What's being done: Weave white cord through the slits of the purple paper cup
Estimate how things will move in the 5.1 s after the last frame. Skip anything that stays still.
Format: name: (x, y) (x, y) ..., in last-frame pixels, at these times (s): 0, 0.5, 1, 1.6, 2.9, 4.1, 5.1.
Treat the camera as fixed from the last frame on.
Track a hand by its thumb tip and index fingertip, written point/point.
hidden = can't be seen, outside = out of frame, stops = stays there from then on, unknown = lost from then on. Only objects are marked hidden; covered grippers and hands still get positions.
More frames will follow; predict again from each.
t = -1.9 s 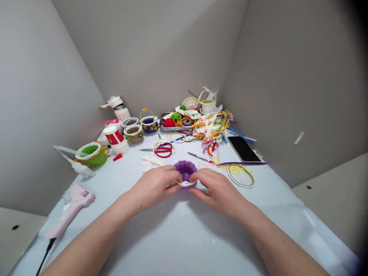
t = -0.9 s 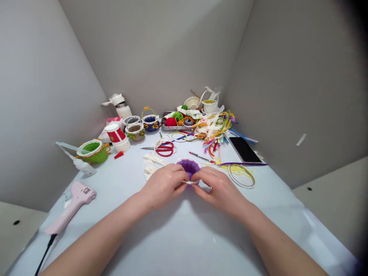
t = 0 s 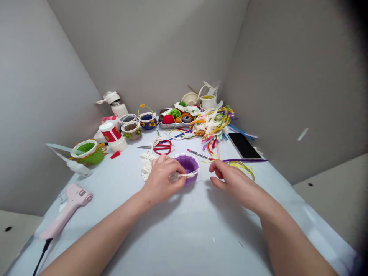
thin white cord: (202, 160) (198, 175) (191, 173) (190, 175) (189, 177) (185, 177) (183, 179)
right hand: (216, 179)/(213, 174) (207, 174)/(201, 178) (197, 169)/(193, 176) (196, 172)/(193, 178) (195, 172)/(193, 178) (189, 170)/(189, 178) (189, 176)/(187, 180)

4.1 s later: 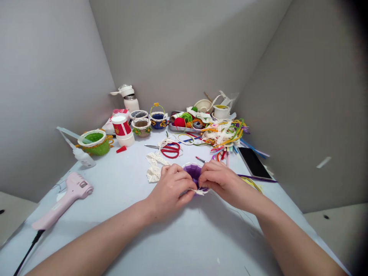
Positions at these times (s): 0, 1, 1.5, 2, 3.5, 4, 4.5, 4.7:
purple woven cup with white rim: (194, 178) (195, 178) (196, 176) (197, 177) (195, 172) (193, 167) stops
thin white cord: (200, 188) (200, 191) (191, 205) (198, 212) hidden (203, 192) stops
left hand: (194, 189)/(196, 191) (197, 189)/(196, 189) (196, 187)/(195, 188) (197, 188)/(197, 189) (197, 180)/(197, 181) (197, 177)/(197, 175) (193, 176)/(195, 173) (194, 176)/(196, 175)
right hand: (202, 180)/(201, 189) (204, 187)/(201, 191) outside (193, 244)/(196, 244) unknown

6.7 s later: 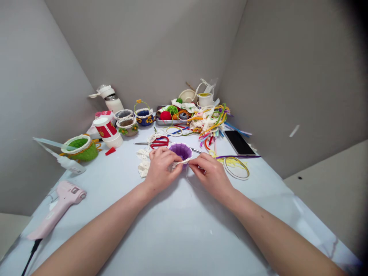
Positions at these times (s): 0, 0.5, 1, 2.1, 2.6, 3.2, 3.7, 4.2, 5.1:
thin white cord: (187, 173) (186, 173) (185, 172) (185, 173) (182, 164) (182, 161) (182, 149) (198, 136) (185, 159)
right hand: (191, 165)/(187, 166) (190, 167)/(187, 169) (190, 166)/(186, 169) (181, 153)/(181, 157) (202, 99)/(197, 108) (193, 151)/(191, 147) (190, 137)/(191, 141) (217, 117)/(217, 119) (185, 161)/(183, 161)

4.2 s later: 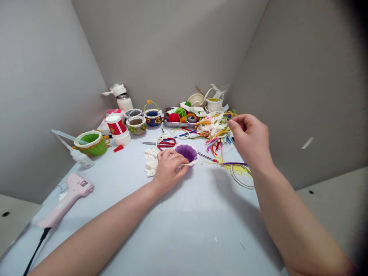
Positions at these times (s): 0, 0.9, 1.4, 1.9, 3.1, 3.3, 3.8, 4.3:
thin white cord: (212, 140) (195, 163) (195, 163) (194, 157) stops
right hand: (230, 122)/(230, 124) (193, 164)/(191, 164) (191, 165)/(190, 165) (204, 156)/(194, 155) (196, 156)/(195, 158) (195, 156)/(195, 159) (195, 156)/(195, 159) (193, 153)/(193, 158)

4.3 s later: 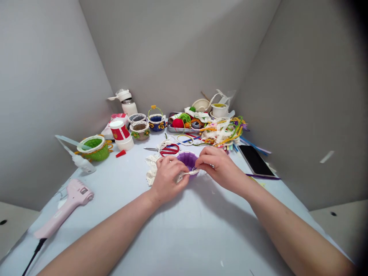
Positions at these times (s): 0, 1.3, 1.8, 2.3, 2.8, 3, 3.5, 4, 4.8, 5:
thin white cord: (195, 169) (192, 170) (191, 171) (192, 168) (189, 169) (190, 168) (187, 195) (191, 208) (189, 188) (185, 193)
right hand: (198, 164)/(197, 169) (193, 163)/(194, 170) (192, 167)/(192, 173) (191, 164)/(191, 168) (195, 171)/(192, 173) (191, 175)/(191, 178) (173, 258)/(174, 260) outside (192, 150)/(192, 151) (203, 154)/(204, 154)

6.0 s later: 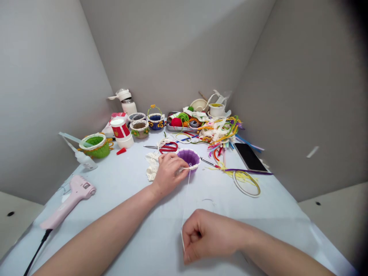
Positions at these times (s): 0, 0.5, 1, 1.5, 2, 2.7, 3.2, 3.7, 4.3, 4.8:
thin white cord: (187, 195) (183, 228) (186, 221) stops
left hand: (188, 168)/(188, 169) (188, 169)/(188, 169) (189, 171)/(189, 167) (184, 169)/(184, 171) (183, 172)/(180, 173) (180, 168)/(187, 166) (192, 170)/(191, 169) stops
right hand: (185, 267)/(189, 260) (199, 258)/(194, 243) (194, 171)/(191, 168) (197, 168)/(195, 168) (196, 170)/(193, 170) (196, 170)/(192, 169) (202, 168)/(198, 166) (197, 170)/(194, 169) (197, 170)/(195, 169) (198, 169)/(197, 169)

